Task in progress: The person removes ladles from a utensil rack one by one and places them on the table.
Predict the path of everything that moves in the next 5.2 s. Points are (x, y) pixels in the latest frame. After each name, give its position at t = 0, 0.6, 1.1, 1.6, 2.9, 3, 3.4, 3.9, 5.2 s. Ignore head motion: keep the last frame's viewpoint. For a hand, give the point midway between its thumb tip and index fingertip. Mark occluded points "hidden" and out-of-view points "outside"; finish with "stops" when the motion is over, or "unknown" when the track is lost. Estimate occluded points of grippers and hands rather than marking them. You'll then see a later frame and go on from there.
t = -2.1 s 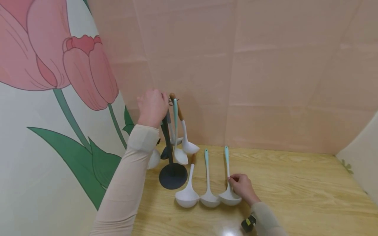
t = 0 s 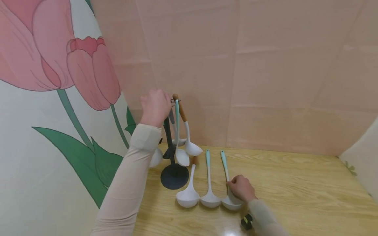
white ladle with teal handle: (178, 138) (178, 138) (178, 138) (178, 138) (178, 138) (178, 138) (175, 143) (174, 144) (176, 149)
right hand: (237, 186) (235, 185) (225, 176) (211, 172) (190, 162) (189, 161) (185, 156) (185, 155) (181, 158)

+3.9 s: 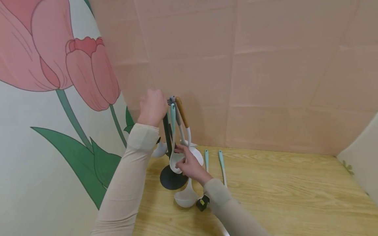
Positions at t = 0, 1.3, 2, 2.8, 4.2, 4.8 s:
white ladle with teal handle: (173, 143) (176, 149) (176, 150) (177, 150) (182, 152) (185, 155)
right hand: (184, 155) (180, 158) (181, 157) (182, 156) (186, 158) (190, 161)

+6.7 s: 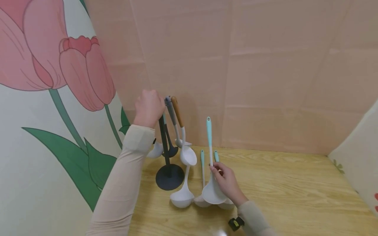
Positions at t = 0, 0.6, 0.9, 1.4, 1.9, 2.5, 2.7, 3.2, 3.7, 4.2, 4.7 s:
white ladle with teal handle: (211, 164) (225, 171) (231, 174) (239, 180) (243, 184) (240, 185) stops
right hand: (217, 167) (231, 172) (237, 176) (246, 181) (250, 185) (247, 186) (248, 186) (248, 187) (247, 186) (236, 178) (217, 172)

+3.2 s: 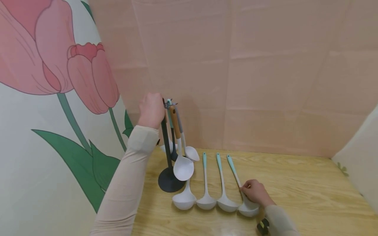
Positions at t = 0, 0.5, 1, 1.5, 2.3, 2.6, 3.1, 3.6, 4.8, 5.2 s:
white ladle with wooden handle: (180, 146) (180, 146) (180, 146) (180, 146) (173, 146) (172, 146) (170, 148) (174, 152) (176, 153) (178, 153)
right hand: (249, 190) (248, 189) (236, 180) (218, 175) (191, 159) (186, 158) (184, 157) (185, 159) (187, 160) (188, 161)

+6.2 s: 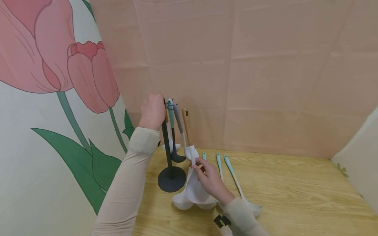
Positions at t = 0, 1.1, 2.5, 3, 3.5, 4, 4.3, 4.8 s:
white ladle with wooden handle: (193, 157) (217, 161) (252, 169) (264, 169) (264, 178) (261, 185) (259, 186) (257, 186)
right hand: (199, 165) (223, 166) (259, 171) (271, 171) (272, 179) (269, 186) (267, 188) (265, 188)

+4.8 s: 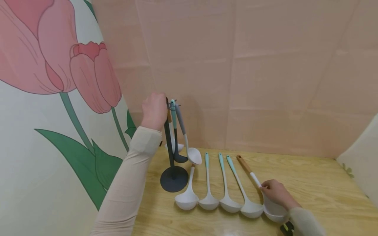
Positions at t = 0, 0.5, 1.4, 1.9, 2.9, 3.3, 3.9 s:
white ladle with grey handle: (186, 138) (186, 138) (186, 138) (186, 138) (186, 138) (182, 144) (181, 144)
right hand: (268, 188) (267, 185) (233, 170) (213, 170) (204, 167) (199, 164) (193, 159)

